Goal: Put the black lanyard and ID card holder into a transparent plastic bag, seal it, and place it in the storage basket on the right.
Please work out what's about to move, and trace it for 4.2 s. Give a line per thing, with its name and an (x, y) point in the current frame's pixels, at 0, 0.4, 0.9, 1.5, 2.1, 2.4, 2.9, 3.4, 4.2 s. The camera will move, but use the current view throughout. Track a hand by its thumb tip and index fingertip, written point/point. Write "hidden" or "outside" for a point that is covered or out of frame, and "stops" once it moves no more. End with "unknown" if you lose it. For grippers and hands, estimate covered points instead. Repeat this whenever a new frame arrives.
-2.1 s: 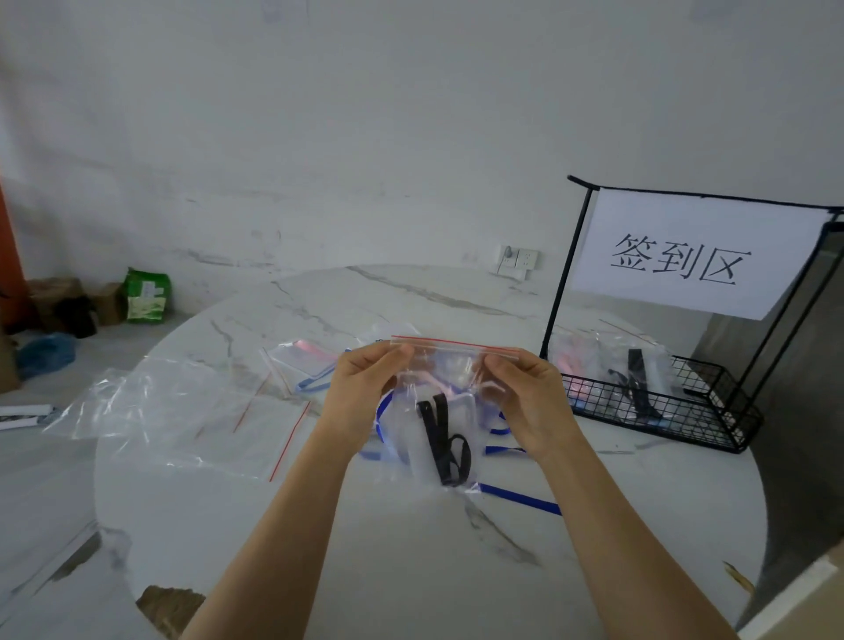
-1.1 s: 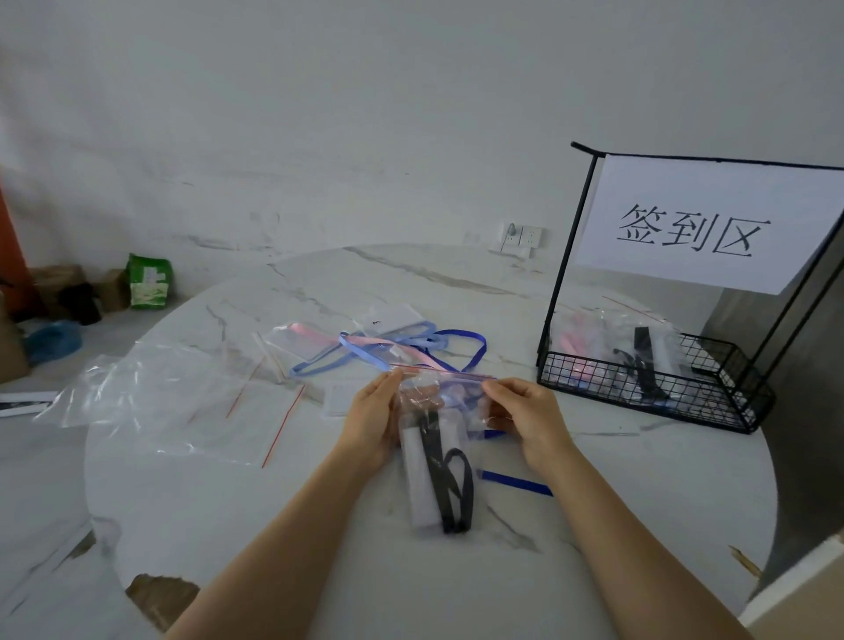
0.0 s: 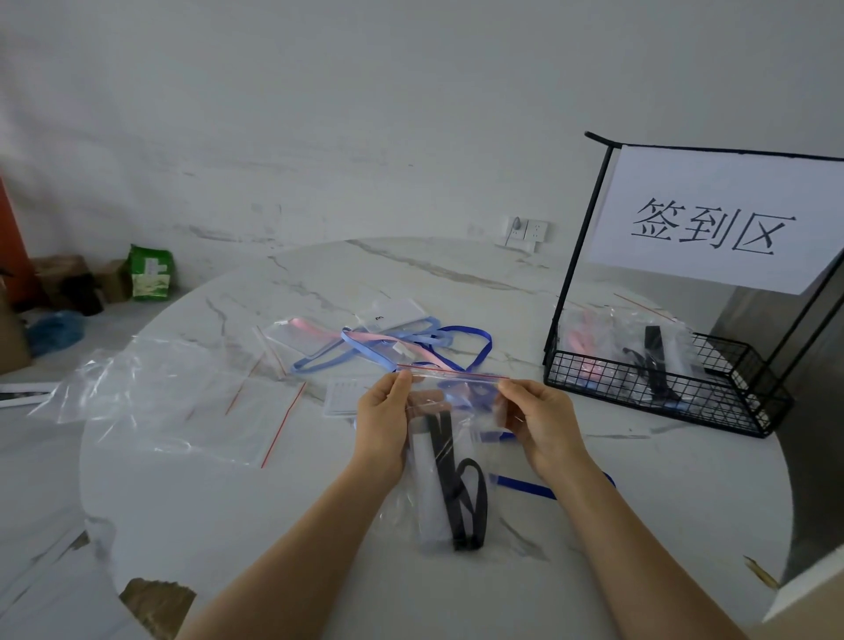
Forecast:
clear zip bag with black lanyard and card holder: (444, 465) (445, 467) (449, 471) (450, 474) (451, 483) (450, 482) (454, 495) stops
left hand: (403, 373)/(427, 379) (409, 375)/(432, 383) (414, 377)/(437, 386) (417, 378)/(440, 387) (437, 381)/(443, 385) (450, 393)/(454, 394) (462, 405)/(463, 401) (459, 403)/(463, 403) (452, 399)/(455, 399)
right hand: (497, 383)/(492, 389) (492, 388)/(488, 394) (491, 383)/(482, 396) (486, 387)/(478, 398) (476, 398)/(474, 396) (470, 402)/(466, 395) (464, 403)/(466, 399) (461, 404)/(460, 400) (468, 405)/(465, 400)

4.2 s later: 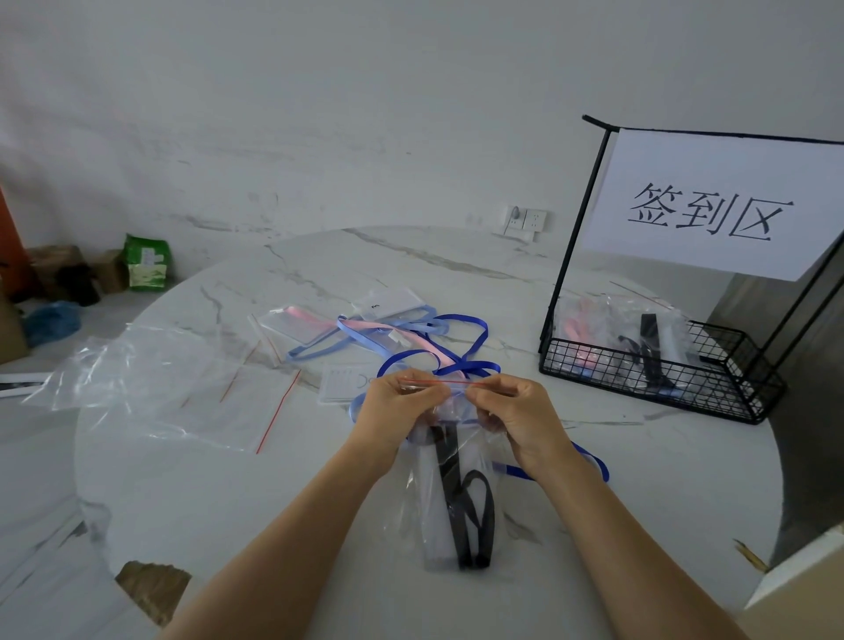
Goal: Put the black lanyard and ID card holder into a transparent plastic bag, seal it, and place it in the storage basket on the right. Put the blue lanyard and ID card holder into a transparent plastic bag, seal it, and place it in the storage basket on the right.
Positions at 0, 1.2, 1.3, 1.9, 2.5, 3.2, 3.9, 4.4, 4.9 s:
clear zip bag with black lanyard and card holder: (451, 479) (451, 467) (451, 463) (467, 413) (474, 415) (750, 334) (715, 334) (695, 341) (709, 354)
dark blue lanyard with ID card holder: (344, 385) (344, 385) (344, 385) (344, 385) (344, 385) (344, 385) (344, 385) (344, 385) (403, 400)
left hand: (447, 385)/(450, 386) (418, 366)/(433, 375) (422, 364)/(442, 372) (455, 414)/(447, 418) (448, 379)/(452, 407) (468, 441)/(474, 394) (462, 423)/(463, 386) (468, 419)/(463, 386) (383, 365)/(384, 363)
right hand: (463, 392)/(460, 387) (477, 385)/(470, 383) (484, 382)/(476, 382) (524, 344)/(519, 333) (486, 393)/(486, 370) (772, 322)/(790, 307) (747, 327)/(743, 311) (708, 354)/(710, 356) (559, 316)/(552, 314)

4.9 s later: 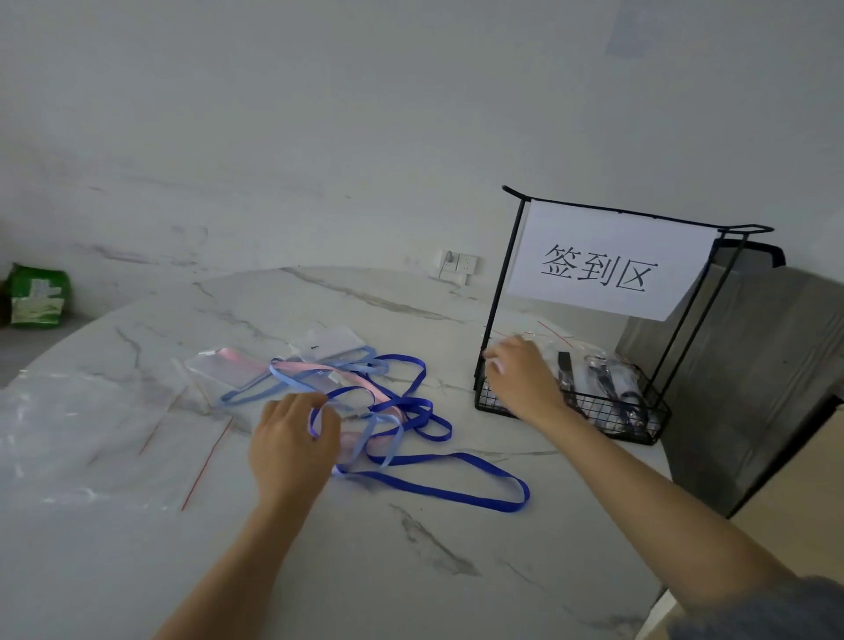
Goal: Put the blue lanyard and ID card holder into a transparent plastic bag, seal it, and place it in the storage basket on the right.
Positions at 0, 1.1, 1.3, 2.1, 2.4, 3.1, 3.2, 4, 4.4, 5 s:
dark blue lanyard with ID card holder: (346, 442) (321, 417) (333, 416) (323, 400) (337, 405) (242, 388) (240, 384) (256, 367) (306, 388) (368, 458)
light blue lanyard with ID card holder: (323, 399) (328, 421) (348, 429) (344, 520) stops
left hand: (327, 407)/(327, 405) (299, 397)/(302, 408) (322, 400)/(333, 415) (301, 387)/(310, 392) (320, 393)/(330, 409) (236, 396)/(241, 398) (234, 395)/(242, 391) (241, 377)/(238, 370) (284, 385)/(284, 377) (356, 433)/(354, 444)
right hand: (491, 356)/(485, 354) (364, 409)/(345, 415) (376, 392)/(351, 395) (412, 390)/(402, 362) (350, 364)/(349, 386) (300, 443)/(309, 470) (303, 446)/(299, 466) (390, 432)/(375, 439) (427, 384)/(413, 381) (486, 347)/(466, 317)

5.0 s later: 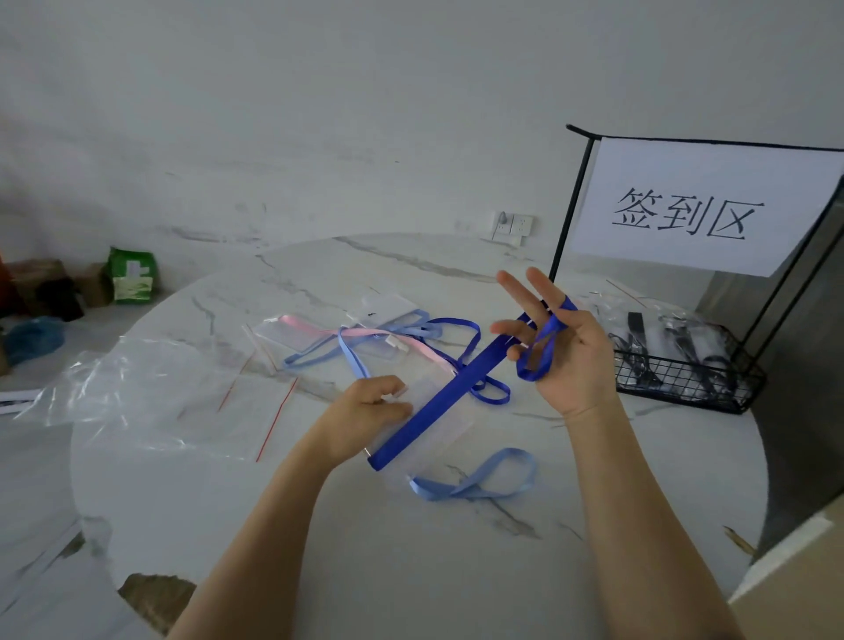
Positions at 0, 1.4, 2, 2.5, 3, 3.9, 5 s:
dark blue lanyard with ID card holder: (422, 420) (302, 356) (403, 388) (414, 408) (410, 414) (413, 397) (448, 397)
clear zip bag with red seal line: (211, 410) (211, 410) (211, 410) (211, 410) (211, 410) (210, 416) (295, 356)
left hand: (410, 396)/(408, 406) (296, 360)/(303, 365) (388, 369)/(393, 380) (405, 383)/(414, 383) (383, 365)/(370, 399) (236, 375)/(206, 341) (294, 295)/(301, 277)
right hand: (545, 306)/(523, 273) (367, 400)/(389, 428) (413, 358)/(426, 365) (416, 362)/(432, 334) (416, 372)/(413, 359) (435, 360)/(434, 360) (445, 341)/(433, 338)

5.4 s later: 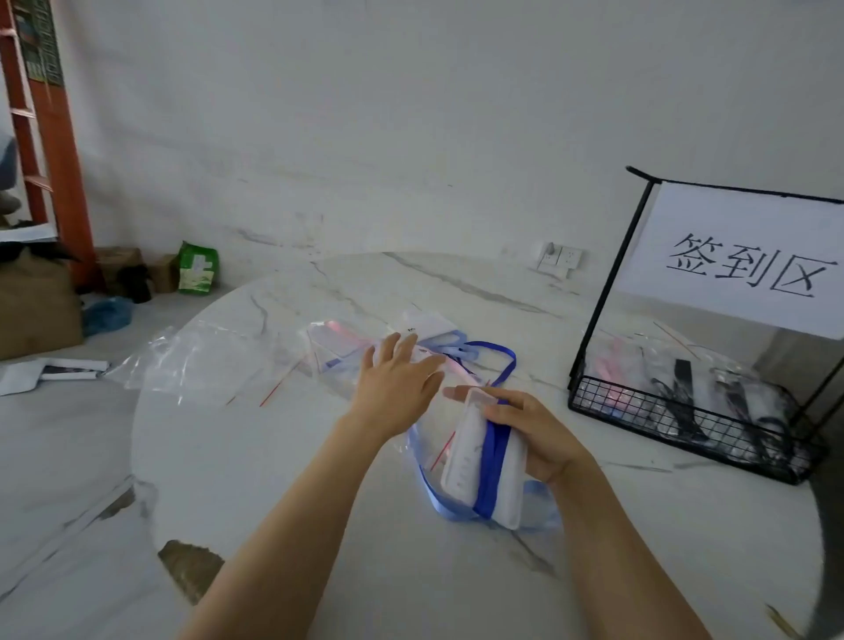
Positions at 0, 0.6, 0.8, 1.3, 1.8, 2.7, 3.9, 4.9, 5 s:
dark blue lanyard with ID card holder: (488, 461) (495, 432) (491, 433) (489, 459) (485, 466) (483, 463) (510, 444) (534, 372) (549, 372)
clear zip bag with red seal line: (402, 396) (428, 386) (425, 373) (397, 371) (410, 378) (433, 404) (434, 407) (401, 394) (403, 396)
left hand: (437, 367)/(439, 345) (459, 419)/(451, 404) (440, 404)/(440, 404) (421, 396)/(423, 396) (437, 390)/(439, 388) (404, 366)/(399, 377) (440, 386)/(457, 362) (404, 349)/(412, 346) (410, 352)/(418, 350)
right hand: (472, 406)/(449, 390) (498, 386)/(470, 372) (499, 396)/(470, 376) (480, 409)/(457, 391) (473, 413)/(456, 379) (473, 415)/(455, 393) (506, 407)/(470, 386) (546, 357)/(551, 355) (575, 363)/(583, 365)

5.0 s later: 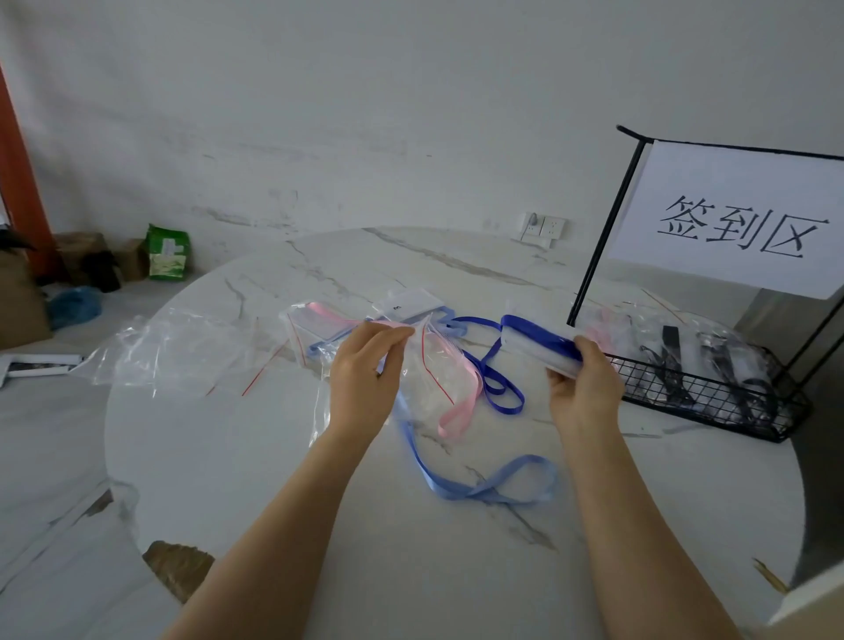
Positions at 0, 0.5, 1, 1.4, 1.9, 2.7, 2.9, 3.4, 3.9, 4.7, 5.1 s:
dark blue lanyard with ID card holder: (541, 346) (474, 361) (472, 368) (472, 365) (451, 393) (442, 409) (454, 408) (459, 410) (433, 456) stops
clear zip bag with red seal line: (393, 379) (392, 395) (409, 403) (427, 409) (437, 409) (441, 393) (449, 389) (447, 379) (433, 437) stops
left hand: (398, 332)/(407, 329) (421, 348)/(425, 345) (434, 354)/(445, 348) (462, 377)/(430, 349) (433, 345)/(447, 353) (393, 310)/(418, 315) (386, 299)/(416, 302) (328, 271)/(415, 295) (420, 373)/(436, 385) (411, 353)/(429, 361) (412, 354)/(432, 362)
right hand: (567, 335)/(575, 337) (505, 332)/(517, 303) (485, 333)/(488, 305) (478, 338)/(498, 308) (477, 320)/(463, 292) (485, 328)/(483, 332) (472, 310)/(486, 313) (496, 287)/(500, 294) (478, 376)/(475, 383) (486, 371)/(482, 375) (489, 371)/(487, 373)

